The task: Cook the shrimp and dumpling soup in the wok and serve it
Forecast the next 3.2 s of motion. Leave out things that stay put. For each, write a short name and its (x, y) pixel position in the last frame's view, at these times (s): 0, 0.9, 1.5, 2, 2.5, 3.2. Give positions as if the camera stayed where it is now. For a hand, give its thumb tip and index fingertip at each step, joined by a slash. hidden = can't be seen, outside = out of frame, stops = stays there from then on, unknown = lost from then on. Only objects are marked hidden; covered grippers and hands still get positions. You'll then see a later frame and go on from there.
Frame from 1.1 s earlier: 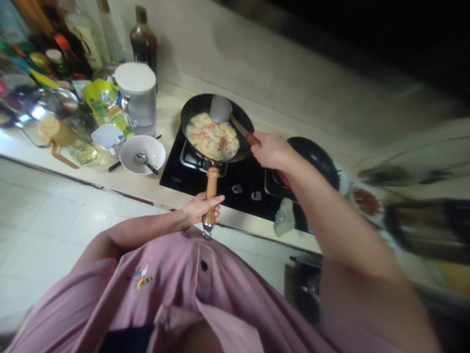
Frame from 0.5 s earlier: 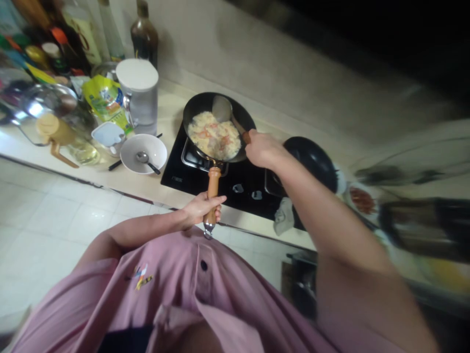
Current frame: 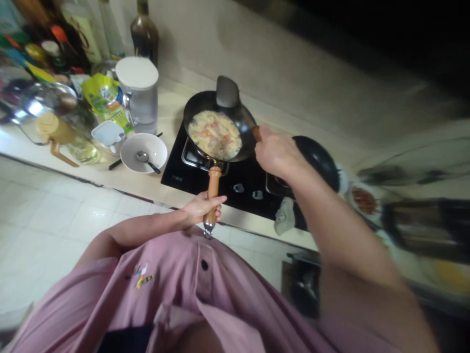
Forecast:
metal spatula with wooden handle: (242, 113) (226, 130) (236, 123) (252, 124) (238, 148) (234, 143)
left hand: (228, 197)/(218, 198) (228, 196)/(218, 198) (231, 202)/(216, 198) (218, 202)/(210, 192) stops
right hand: (257, 144)/(257, 134) (242, 154)/(240, 145) (249, 154)/(252, 137) (271, 166)/(270, 146) (261, 184)/(254, 167) (257, 177)/(250, 161)

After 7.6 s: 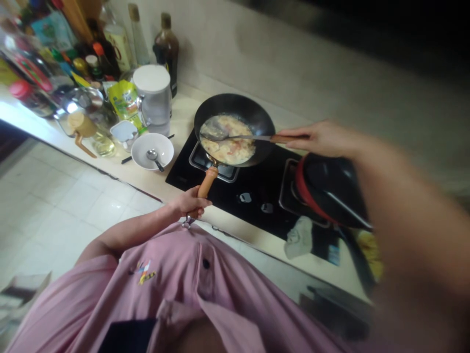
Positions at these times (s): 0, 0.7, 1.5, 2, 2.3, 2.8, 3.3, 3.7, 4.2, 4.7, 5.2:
black wok with wooden handle: (233, 133) (234, 132) (230, 129) (227, 127) (226, 126) (227, 127) (227, 127) (230, 128) stops
metal spatula with wooden handle: (248, 137) (243, 134) (258, 137) (248, 134) (245, 128) (238, 132) (243, 135) (245, 137) (247, 135) (249, 133) (275, 136)
right hand: (286, 144)/(275, 134) (276, 143)/(268, 134) (275, 152)/(277, 145) (265, 147)/(267, 143) (261, 137)/(262, 136) (245, 144)/(247, 144) (258, 156)/(260, 148) (270, 150)/(269, 141) unknown

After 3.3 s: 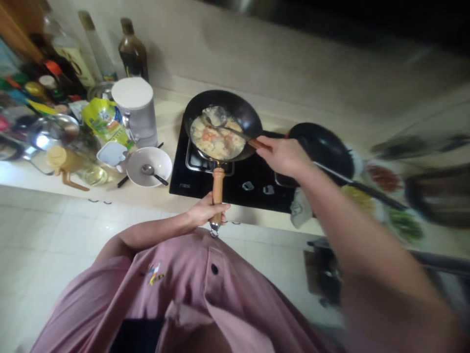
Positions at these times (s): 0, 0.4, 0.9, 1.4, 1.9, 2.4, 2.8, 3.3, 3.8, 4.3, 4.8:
black wok with wooden handle: (222, 128) (224, 129) (225, 130) (229, 130) (228, 130) (230, 129) (232, 128) (235, 127) (235, 127) (231, 125) (228, 123)
metal spatula with wooden handle: (236, 132) (239, 134) (240, 131) (240, 129) (266, 126) (279, 131) (287, 136) (285, 135) (285, 134) (285, 132) (280, 135)
left hand: (234, 204)/(220, 200) (231, 206)/(219, 200) (233, 207)/(219, 200) (235, 199)/(218, 198) (235, 197)/(222, 196) (226, 202)/(215, 194) (224, 201)/(213, 193) (221, 197)/(211, 189) (220, 198)/(209, 189) stops
right hand: (257, 149)/(255, 140) (268, 142)/(262, 132) unknown

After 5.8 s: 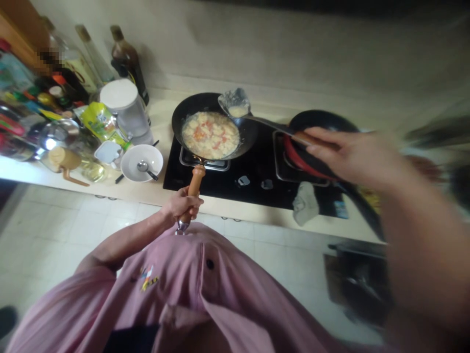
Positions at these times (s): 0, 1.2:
left hand: (204, 202)/(196, 193) (206, 184)/(201, 190)

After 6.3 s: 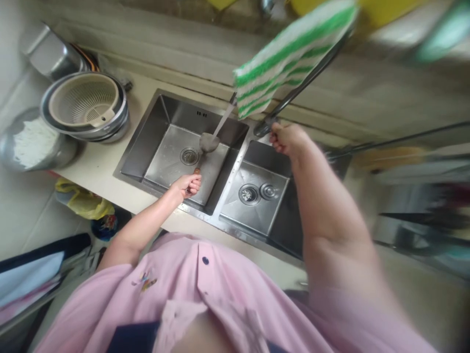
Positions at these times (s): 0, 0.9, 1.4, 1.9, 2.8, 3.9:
metal spatula with wooden handle: (203, 159) (200, 168) (197, 169) (185, 155) (182, 172) (185, 174)
left hand: (201, 177)/(196, 178) (195, 190)/(189, 193) (185, 197)/(183, 198) (161, 178)/(160, 172) (162, 198)/(157, 198) (171, 201)/(163, 202)

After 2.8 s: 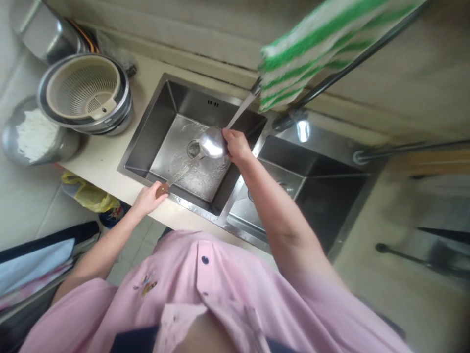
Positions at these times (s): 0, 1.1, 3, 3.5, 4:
metal spatula with wooden handle: (188, 168) (191, 169) (200, 165) (178, 151) (156, 140)
chrome faucet lever: (303, 128) (303, 128) (303, 128) (297, 117) (290, 135)
left hand: (166, 195)/(161, 193) (175, 198)/(167, 198) (180, 192)/(175, 191) (157, 180)/(152, 178) (142, 169)/(138, 168)
right hand: (221, 121)/(225, 138) (206, 135)/(206, 126) (227, 129)/(231, 131) (290, 118)/(311, 93) (211, 164)/(207, 154)

